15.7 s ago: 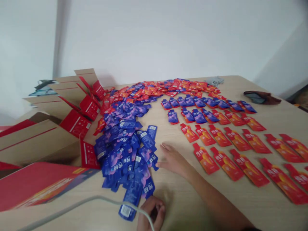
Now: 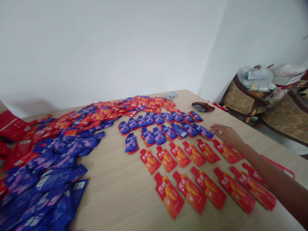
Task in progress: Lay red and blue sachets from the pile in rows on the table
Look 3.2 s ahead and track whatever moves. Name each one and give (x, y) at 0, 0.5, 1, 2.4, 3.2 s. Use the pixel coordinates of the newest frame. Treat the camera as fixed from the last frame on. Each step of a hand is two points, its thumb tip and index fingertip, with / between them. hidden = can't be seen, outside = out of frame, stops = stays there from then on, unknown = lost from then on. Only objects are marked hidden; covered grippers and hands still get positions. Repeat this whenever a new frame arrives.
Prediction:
right hand: (214, 131)/(209, 131) (204, 133)/(202, 126) outside/(160, 204) outside outside

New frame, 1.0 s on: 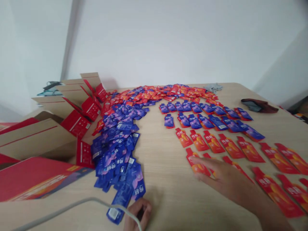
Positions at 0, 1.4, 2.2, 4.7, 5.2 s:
blue and purple sachet: (138, 184) (141, 188) (141, 178) (183, 137) (183, 138)
left hand: (149, 205)/(149, 214) (144, 212)/(147, 220) (143, 212)/(146, 220) unknown
right hand: (198, 172)/(192, 159) (132, 176)/(134, 158) (137, 180)/(137, 163) (188, 138)/(191, 136) (187, 139)/(191, 140)

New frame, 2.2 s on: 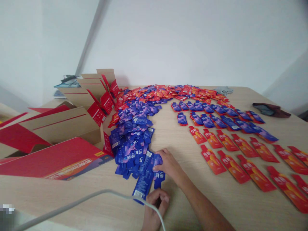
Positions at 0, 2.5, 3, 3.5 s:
blue and purple sachet: (158, 168) (197, 134) stops
right hand: (155, 170)/(154, 155) (202, 135)/(205, 134) (201, 136)/(205, 137) (193, 134)/(193, 132)

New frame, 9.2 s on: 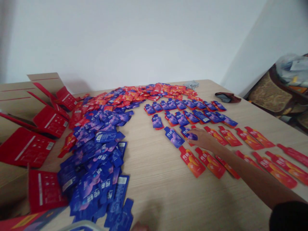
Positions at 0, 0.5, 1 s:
right hand: (189, 139)/(187, 133) (187, 139)/(185, 134) (133, 185)/(133, 164)

